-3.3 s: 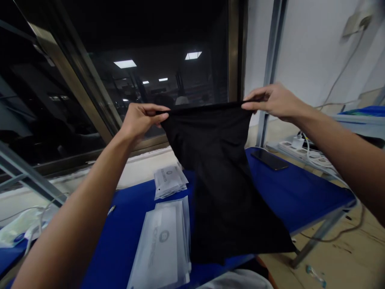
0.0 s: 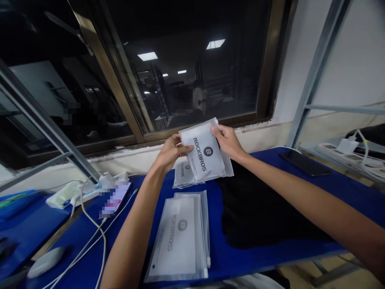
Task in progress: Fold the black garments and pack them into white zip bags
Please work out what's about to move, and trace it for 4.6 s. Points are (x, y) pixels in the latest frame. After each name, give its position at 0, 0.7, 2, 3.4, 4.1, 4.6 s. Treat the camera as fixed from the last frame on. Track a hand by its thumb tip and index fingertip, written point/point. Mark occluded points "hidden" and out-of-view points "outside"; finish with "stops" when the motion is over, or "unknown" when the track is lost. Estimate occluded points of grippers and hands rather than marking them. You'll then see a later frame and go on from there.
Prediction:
black fabric balaclava: hidden hidden (252, 102) (226, 159) (241, 148) (256, 208)
white zip bag with logo: (206, 151) (179, 163) (186, 223) (184, 231) stops
left hand: (195, 147)/(188, 137) (166, 128)/(164, 130) (192, 175)/(194, 176) (211, 127)/(205, 135) (205, 98)/(196, 104) (195, 165)/(197, 163)
right hand: (209, 127)/(211, 137) (208, 157)/(213, 167) (254, 105)/(255, 107) (245, 151)/(244, 161) (272, 92)/(276, 86) (302, 139)/(284, 135)

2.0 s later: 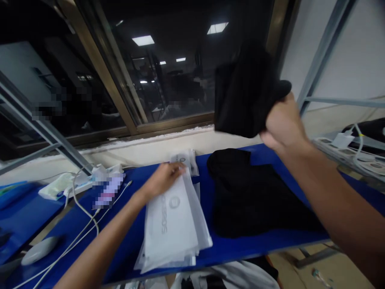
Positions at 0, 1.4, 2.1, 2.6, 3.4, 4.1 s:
black fabric balaclava: (248, 92) (219, 153) (235, 142) (246, 201) stops
white zip bag with logo: (174, 215) (173, 223) stops
white zip bag with logo: (183, 161) (183, 161) (183, 161) (183, 161) (179, 156) (191, 168)
left hand: (185, 168)/(186, 169) (201, 118)/(197, 127) (198, 87)/(188, 93) (184, 158)/(188, 156) (172, 146)/(167, 135) (186, 130)/(185, 134)
right hand: (248, 95)/(250, 97) (238, 144)/(236, 154) (270, 82)/(275, 75) (296, 133)/(280, 129) (187, 151)/(189, 149) (180, 129)/(195, 137)

